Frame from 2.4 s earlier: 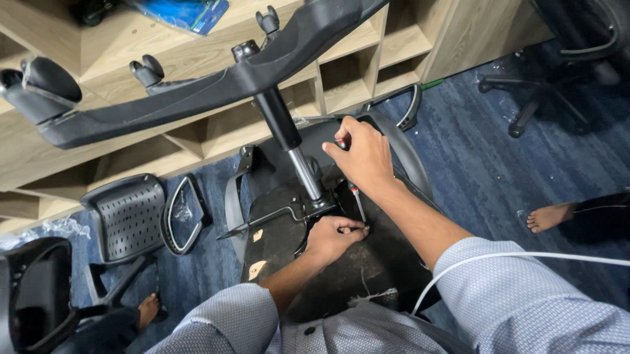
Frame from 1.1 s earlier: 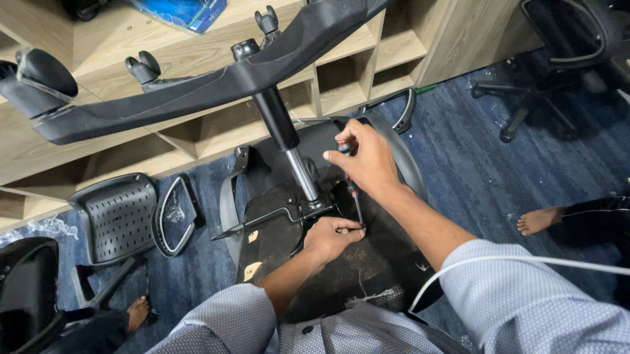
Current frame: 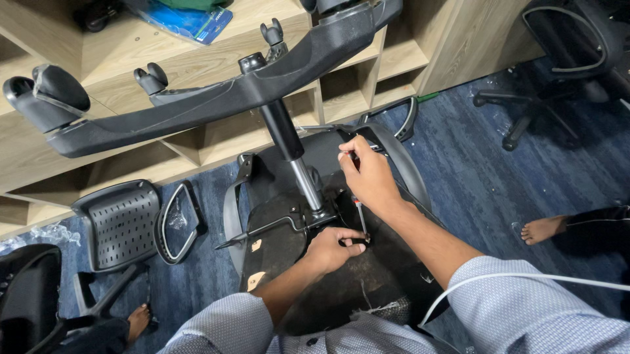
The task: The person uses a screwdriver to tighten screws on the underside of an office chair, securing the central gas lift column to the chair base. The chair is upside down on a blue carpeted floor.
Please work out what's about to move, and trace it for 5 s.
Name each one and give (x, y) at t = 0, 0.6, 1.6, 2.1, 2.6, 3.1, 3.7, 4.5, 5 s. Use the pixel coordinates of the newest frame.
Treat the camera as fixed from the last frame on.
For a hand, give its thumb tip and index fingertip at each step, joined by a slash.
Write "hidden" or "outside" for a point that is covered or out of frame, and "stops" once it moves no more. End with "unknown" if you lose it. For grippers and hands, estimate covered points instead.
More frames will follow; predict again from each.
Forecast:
right hand: (339, 156)/(342, 149) (344, 161)/(355, 150) (337, 161)/(348, 153) (333, 158)/(337, 151) (330, 154)/(331, 149) (336, 160)/(339, 151) (337, 163)/(348, 152) (330, 164)/(344, 155) (329, 165)/(339, 160)

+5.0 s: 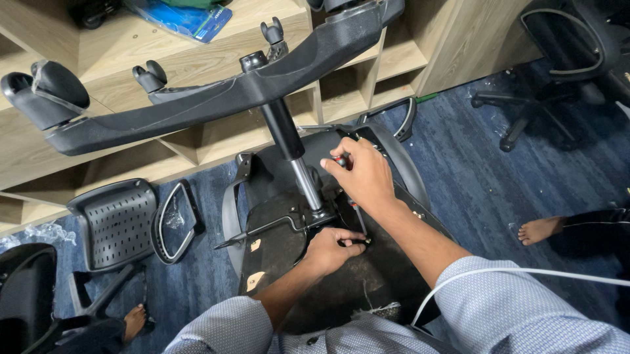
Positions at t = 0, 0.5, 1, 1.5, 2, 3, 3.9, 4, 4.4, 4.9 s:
right hand: (329, 166)/(339, 160) (337, 159)/(347, 153) (334, 160)/(336, 154) (337, 162)/(341, 155) (332, 164)/(337, 153) (334, 167)/(344, 155) (338, 165)/(348, 153) (341, 158)/(345, 153) (338, 165)/(349, 154) (339, 158)/(347, 158)

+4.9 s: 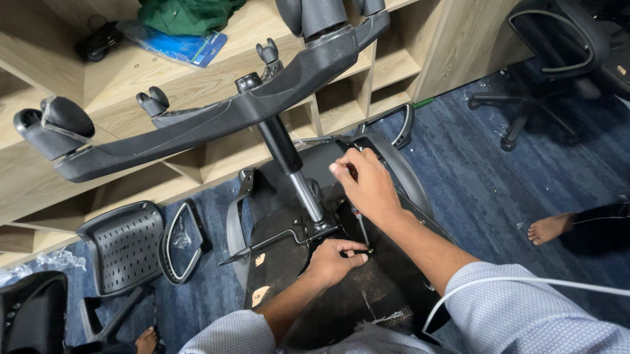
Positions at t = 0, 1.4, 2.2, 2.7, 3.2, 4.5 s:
red and black screwdriver: (356, 208) (359, 206) (357, 205) (348, 210) (347, 212) (332, 220)
left hand: (364, 260)/(365, 249) (369, 252)/(364, 250) (370, 252)/(366, 248) (370, 252)/(364, 249) (368, 253)/(364, 246) (294, 274)/(293, 264)
right hand: (336, 169)/(344, 170) (342, 167)/(344, 160) (343, 166)/(343, 162) (325, 178)/(326, 171) (327, 187)/(323, 170) (314, 204)/(306, 187)

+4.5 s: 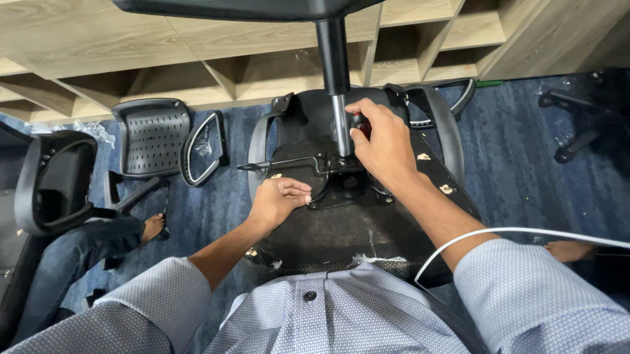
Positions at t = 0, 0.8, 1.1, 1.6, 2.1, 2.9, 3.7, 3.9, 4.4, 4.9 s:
red and black screwdriver: (365, 152) (347, 149) (338, 159) (331, 148) (324, 146) (315, 145) (344, 182) (342, 181) (343, 184) (343, 187)
right hand: (353, 130)/(351, 109) (337, 127)/(335, 104) (312, 135)/(304, 115) (307, 128)/(300, 111) (305, 118)/(303, 100) (302, 116)/(303, 99) (320, 191)/(315, 180) (318, 191)/(316, 182) (317, 187)/(315, 181) (317, 170)/(315, 179)

